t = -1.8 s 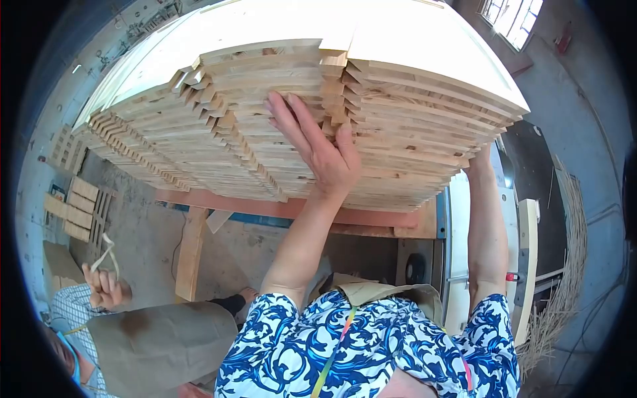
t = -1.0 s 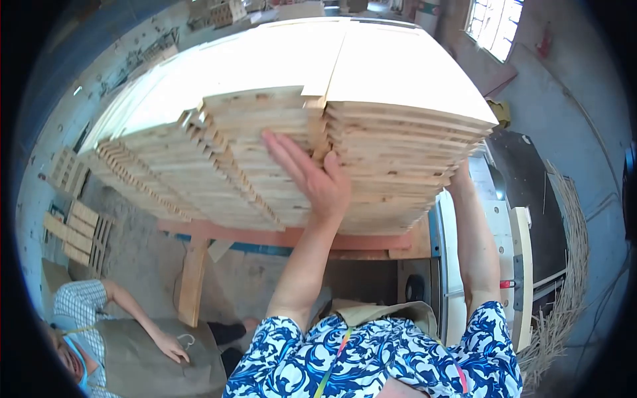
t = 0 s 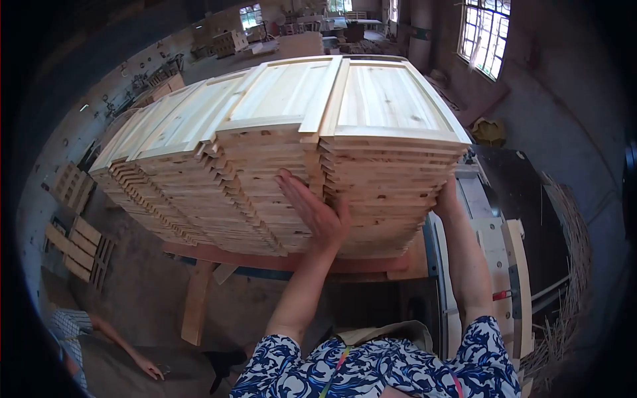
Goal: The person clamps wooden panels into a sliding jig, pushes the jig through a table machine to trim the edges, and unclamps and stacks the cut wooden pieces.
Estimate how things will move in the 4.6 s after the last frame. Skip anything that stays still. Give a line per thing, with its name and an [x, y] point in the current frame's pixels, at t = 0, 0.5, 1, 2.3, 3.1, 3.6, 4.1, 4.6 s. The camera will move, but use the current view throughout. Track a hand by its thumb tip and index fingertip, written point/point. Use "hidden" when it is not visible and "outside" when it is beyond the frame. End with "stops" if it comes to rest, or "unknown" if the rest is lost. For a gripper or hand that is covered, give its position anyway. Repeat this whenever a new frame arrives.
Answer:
knotty pine framed panel: hidden hidden hidden hidden [491, 397] [491, 397] [491, 397] outside
left hand: [352, 194]/[297, 176] [349, 201]/[294, 179] [353, 200]/[299, 172] [388, 292]/[357, 247] [525, 314]/[526, 315] [546, 377]/[544, 372] [517, 390]/[518, 385] outside
right hand: [451, 157]/[428, 155] [453, 157]/[427, 155] [452, 161]/[429, 158] [463, 198]/[439, 188] [455, 345]/[453, 336] outside outside outside

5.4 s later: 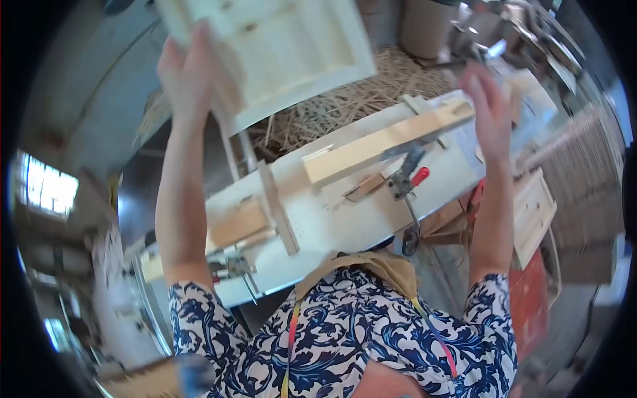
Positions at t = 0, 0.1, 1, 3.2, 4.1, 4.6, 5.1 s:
knotty pine framed panel: [274, 48] [285, 63] [228, 223] hidden hidden [308, 183] [308, 183]
knotty pine framed panel: [532, 214] [532, 214] hidden [562, 162] outside [364, 81] [365, 115]
red-handled toggle clamp with wooden bar: [231, 267] [231, 267] [225, 280] hidden hidden hidden hidden
left hand: [208, 24]/[210, 22] [213, 25]/[210, 20] [218, 275]/[208, 276] [458, 20]/[442, 11] outside [353, 49]/[348, 54] [371, 96]/[358, 98]
right hand: [476, 85]/[470, 73] [409, 16]/[400, 1] [204, 194]/[201, 189] [585, 188]/[588, 186] [516, 160]/[522, 152] [494, 185]/[497, 176] [503, 174]/[507, 165]

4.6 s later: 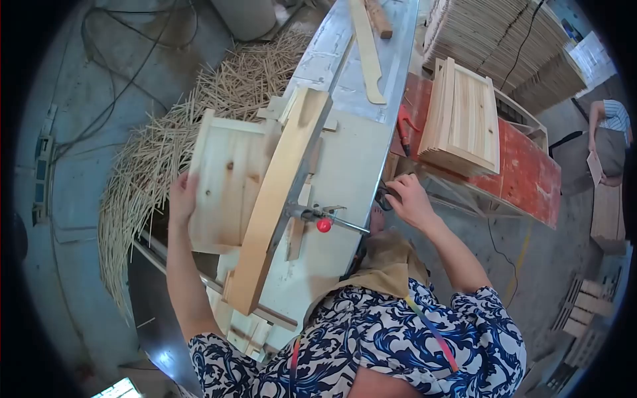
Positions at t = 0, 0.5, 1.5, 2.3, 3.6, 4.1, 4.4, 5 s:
knotty pine framed panel: [247, 333] [247, 333] hidden hidden [253, 348] [254, 348] [258, 348] [266, 330]
knotty pine framed panel: [231, 185] [256, 201] [275, 188] [281, 187] [283, 206] [287, 218] [291, 207] [292, 184]
sliding jig board on its carriage: [294, 284] [294, 284] [294, 284] [294, 284] [303, 293] [304, 295] [308, 288] [318, 269]
red-handled toggle clamp with wooden bar: hidden hidden hidden hidden [286, 368] [288, 370] [290, 373] [304, 368]
red-handled toggle clamp with wooden bar: [314, 215] [314, 215] [317, 204] [319, 207] [340, 212] [338, 212] [338, 210] [330, 208]
left hand: [200, 176]/[202, 177] [246, 190]/[240, 195] [253, 155]/[266, 164] [234, 178]/[221, 177] [313, 352]/[335, 346] [313, 354]/[332, 348] [313, 351]/[331, 345] [379, 252]/[377, 245]
right hand: [396, 197]/[396, 185] [393, 203]/[392, 188] [354, 228]/[358, 226] [346, 224]/[354, 219] [358, 128]/[367, 109] [360, 132]/[365, 115] [357, 133]/[343, 116] [356, 129]/[339, 112]

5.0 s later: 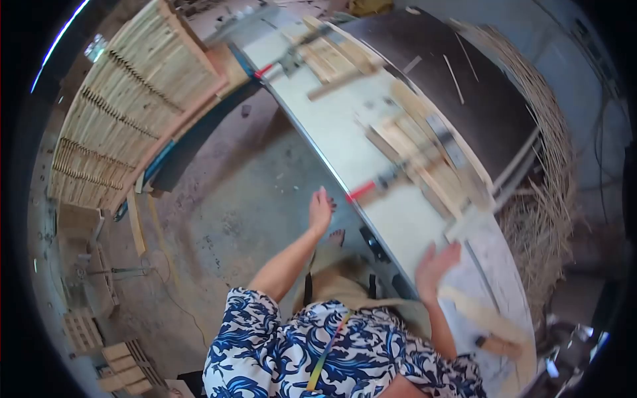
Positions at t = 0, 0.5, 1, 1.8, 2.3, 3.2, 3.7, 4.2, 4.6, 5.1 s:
knotty pine framed panel: [338, 56] [373, 79] [409, 101] [567, 277] [551, 283] [520, 291] [465, 199] [447, 166] [439, 162] [444, 148]
knotty pine framed panel: [430, 162] [437, 156] [455, 173] [538, 281] [550, 324] [521, 331] [526, 325] [522, 305] [519, 299] [516, 304]
sliding jig board on its carriage: [353, 129] [365, 132] [416, 168] [529, 292] [541, 331] [471, 327] [457, 294] [464, 273] [465, 276] [223, 304]
red-handled toggle clamp with wooden bar: [289, 58] [321, 74] [376, 111] hidden hidden [480, 319] [398, 197] [383, 163] [381, 156] [398, 167]
red-handled toggle clamp with wooden bar: [390, 177] [382, 158] [406, 177] [518, 302] [503, 324] [484, 347] [490, 354] [489, 343] [485, 339] [491, 347]
left hand: [327, 185]/[332, 191] [395, 222]/[380, 230] [408, 231]/[392, 237] [423, 266]/[411, 256] [457, 311]/[447, 302] [473, 390]/[464, 387] [376, 222]/[357, 213] [380, 178]/[357, 184] [374, 172]/[352, 179] [370, 155]/[362, 176]
right hand: [437, 244]/[460, 240] [508, 360]/[515, 358] [499, 386]/[490, 387] outside outside unknown

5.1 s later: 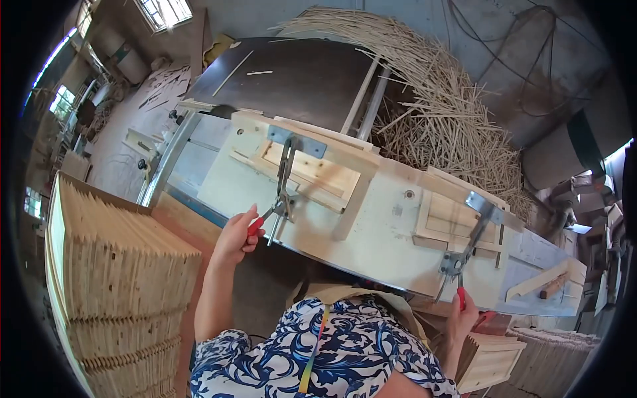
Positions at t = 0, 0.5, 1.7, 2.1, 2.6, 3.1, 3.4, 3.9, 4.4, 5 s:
knotty pine framed panel: [317, 169] [317, 169] [109, 87] [54, 229] [64, 241] [65, 238] [65, 237] [63, 242] [58, 235] [58, 235]
left hand: [259, 205]/[267, 218] [254, 212]/[266, 210] [200, 322]/[199, 308] [76, 331]/[70, 303] [70, 315]/[74, 304] [68, 315]/[74, 304] [69, 314]/[75, 304] [72, 312]/[75, 301] [65, 293]/[69, 281] [82, 283]/[87, 276]
right hand: [465, 295]/[469, 288] [451, 153]/[452, 128] outside [52, 190]/[61, 182] [60, 212]/[68, 209] [61, 212]/[68, 205] [61, 213]/[69, 207] [54, 210]/[68, 208] [137, 221]/[146, 219] [322, 269]/[322, 270]

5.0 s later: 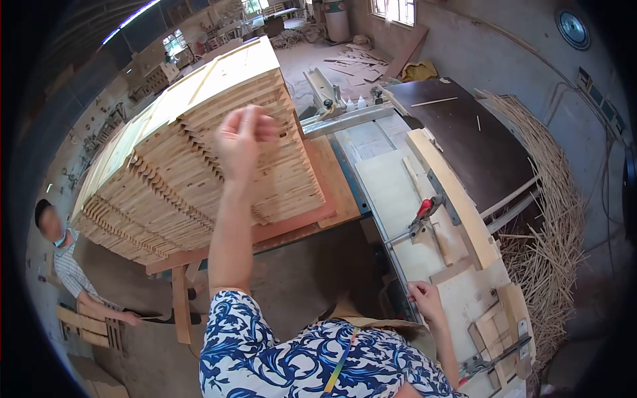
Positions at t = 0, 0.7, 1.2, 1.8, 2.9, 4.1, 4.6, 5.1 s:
knotty pine framed panel: [501, 338] [501, 338] [501, 338] [514, 340] [490, 165] [449, 213] stops
red-handled toggle clamp with wooden bar: [478, 366] [478, 366] [480, 361] [495, 359] hidden hidden hidden hidden
left hand: [262, 107]/[271, 109] [525, 175]/[523, 180] [549, 270]/[545, 267] [525, 310]/[527, 307] [433, 195]/[429, 186] [419, 231]/[404, 230] stops
right hand: [415, 285]/[412, 286] [459, 342]/[457, 344] [468, 384]/[468, 387] [497, 382]/[496, 386] [518, 177]/[521, 161] [480, 206]/[482, 203] [481, 199]/[485, 211] [480, 202]/[481, 211]

